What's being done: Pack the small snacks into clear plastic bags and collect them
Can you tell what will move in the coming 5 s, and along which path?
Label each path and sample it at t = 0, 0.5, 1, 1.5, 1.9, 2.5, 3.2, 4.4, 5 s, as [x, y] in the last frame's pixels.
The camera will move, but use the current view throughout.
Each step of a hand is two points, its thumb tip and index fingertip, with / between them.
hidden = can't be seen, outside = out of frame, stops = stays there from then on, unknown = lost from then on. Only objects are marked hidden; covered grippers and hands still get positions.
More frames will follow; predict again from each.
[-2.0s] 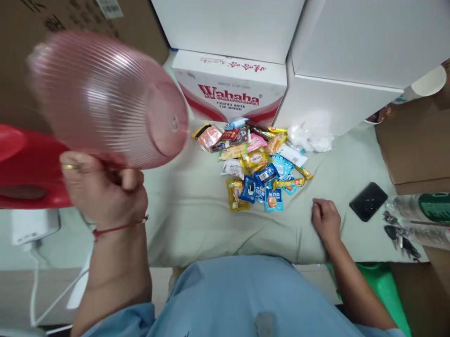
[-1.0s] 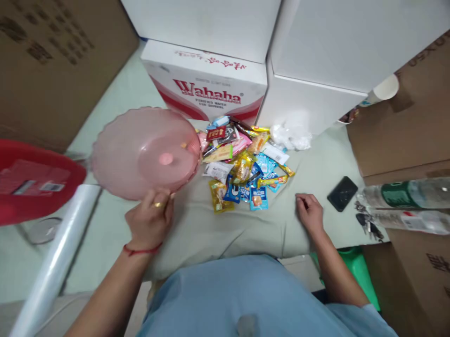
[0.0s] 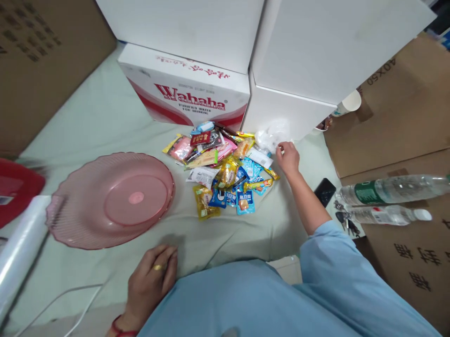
clear plastic bag: [278, 146] [282, 142] [277, 164] [228, 215] [216, 211] [222, 216] [233, 242] [240, 231] [234, 232]
left hand: [173, 254]/[179, 246] [189, 237]/[196, 233] [193, 229]/[198, 223] [223, 218]/[227, 218] [215, 218]/[218, 223] [210, 218]/[212, 225] [224, 233]/[224, 226] [223, 214]/[222, 212] [233, 232]/[227, 229]
right hand: [278, 148]/[277, 146] [278, 148]/[276, 152] [284, 160]/[287, 166] [246, 204]/[243, 212] [221, 216]/[224, 221] [226, 226]/[229, 228] [244, 253]/[248, 248] [268, 228]/[269, 230] [253, 236]/[254, 235]

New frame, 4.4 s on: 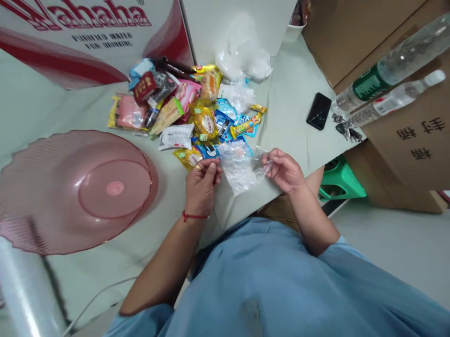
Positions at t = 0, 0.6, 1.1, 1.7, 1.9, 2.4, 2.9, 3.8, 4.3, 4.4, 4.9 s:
clear plastic bag: [242, 167] [237, 172] [240, 167] [246, 161] [243, 163] [222, 180] [237, 157] [235, 175] [228, 178] [232, 177] [229, 174]
left hand: [218, 162]/[217, 164] [237, 177]/[230, 177] [227, 167]/[223, 174] [227, 170]/[227, 177] [231, 172]/[233, 183] [229, 180]/[231, 180] [217, 167]/[211, 172] [218, 166]/[218, 166] [209, 166]/[213, 166] [208, 166]/[211, 165] [205, 163]/[206, 164]
right hand: [272, 157]/[274, 160] [259, 170]/[260, 171] [265, 166]/[267, 168] [273, 165]/[275, 166] [268, 169]/[269, 171] [265, 158]/[258, 160] [256, 161]/[259, 163] [230, 182]/[226, 175] [226, 193]/[228, 191] [227, 187]/[231, 185] [224, 188]/[227, 185]

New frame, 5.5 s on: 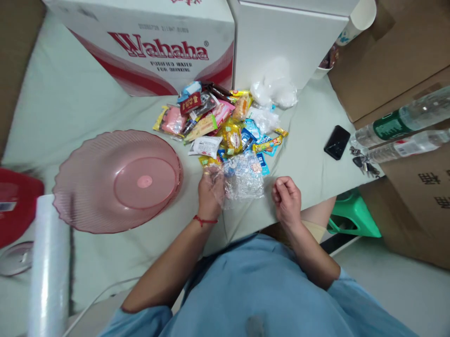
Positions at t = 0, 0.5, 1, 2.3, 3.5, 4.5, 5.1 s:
clear plastic bag: [240, 178] [242, 179] [259, 177] [246, 202] [253, 191] [267, 198] [256, 197]
left hand: [225, 168]/[218, 173] [229, 173]/[227, 172] [258, 192]/[256, 192] [213, 191]/[207, 195] [270, 198]/[262, 199] [263, 197]/[252, 183] [243, 194]/[241, 198]
right hand: [278, 181]/[278, 188] [245, 199]/[241, 197] [268, 189]/[260, 192] [273, 184]/[272, 184] [268, 200]/[270, 191] [276, 205]/[276, 206] [280, 192]/[282, 194]

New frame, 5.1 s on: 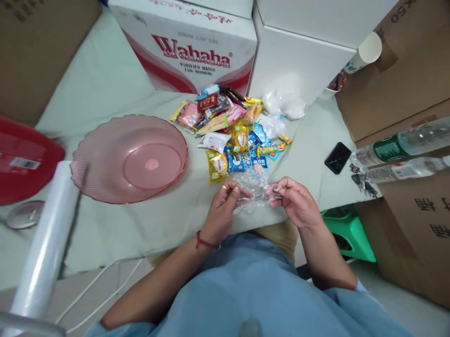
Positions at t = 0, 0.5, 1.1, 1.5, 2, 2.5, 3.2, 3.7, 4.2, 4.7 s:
clear plastic bag: [253, 191] [239, 197] [247, 210] [253, 215] [234, 209] [245, 210] [250, 206] [235, 202] [241, 204] [245, 207]
left hand: [242, 186]/[240, 191] [222, 204]/[217, 179] [238, 186]/[236, 194] [244, 197]/[243, 200] [190, 224]/[174, 201] [213, 208]/[216, 208] [235, 212]/[240, 210] [192, 182]/[191, 182] [211, 202]/[215, 191] [213, 205]/[214, 184]
right hand: [276, 189]/[278, 192] [265, 203]/[268, 208] [281, 214]/[283, 219] [248, 199]/[249, 194] [257, 181]/[259, 187] [266, 184]/[268, 190] [267, 183]/[270, 189] [269, 190]/[272, 197] [274, 192]/[273, 195] [256, 178]/[252, 172]

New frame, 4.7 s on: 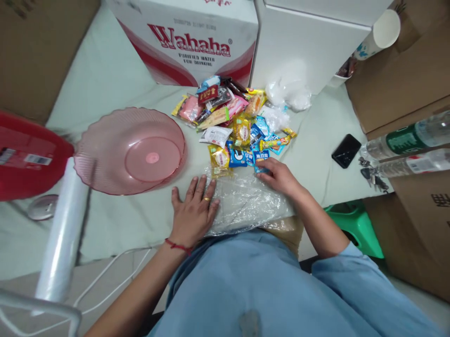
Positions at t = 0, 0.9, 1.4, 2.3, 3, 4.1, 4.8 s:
clear plastic bag: [247, 202] [250, 202] [245, 196] [243, 197] [234, 197] [231, 191] [231, 189]
white snack packet: [216, 136] [216, 136] [216, 136] [211, 136] [233, 193] stops
left hand: [216, 200]/[217, 179] [215, 204]/[219, 185] [216, 200]/[213, 180] [214, 203]/[206, 180] [212, 203]/[210, 182] [195, 198]/[200, 200] [205, 201]/[198, 185]
right hand: [259, 173]/[255, 167] [247, 173]/[250, 173] [248, 152]/[252, 152] [213, 143]/[220, 131] [241, 201]/[234, 183] [264, 189]/[264, 193] [263, 179]/[266, 182]

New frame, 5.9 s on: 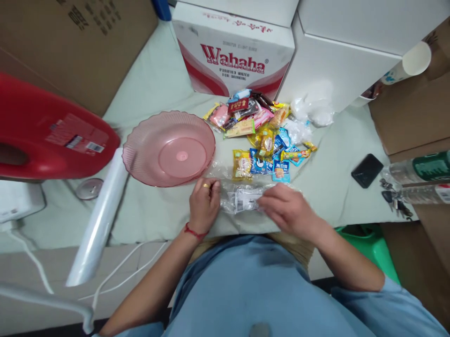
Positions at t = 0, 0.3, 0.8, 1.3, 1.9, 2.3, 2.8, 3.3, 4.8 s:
clear plastic bag: [247, 195] [251, 194] [251, 196] [253, 192] [251, 191] [251, 192] [254, 197] [250, 198] [248, 186]
white snack packet: [247, 198] [241, 197] [244, 198] [246, 198] [251, 199] [252, 199] [248, 198] [243, 200] [245, 187]
left hand: [217, 183]/[219, 184] [225, 205]/[220, 198] [221, 186]/[223, 185] [231, 208]/[246, 196] [240, 205]/[250, 195] [240, 205]/[251, 194] [236, 205]/[245, 198] [227, 188]/[221, 181] [218, 223]/[227, 213]
right hand: [265, 205]/[255, 201] [248, 205]/[242, 199] [248, 205]/[243, 200] [248, 205]/[242, 199] [252, 171]/[250, 167] [250, 174]/[249, 176] [251, 210]/[240, 201] [253, 213]/[239, 207] [224, 210]/[231, 198]

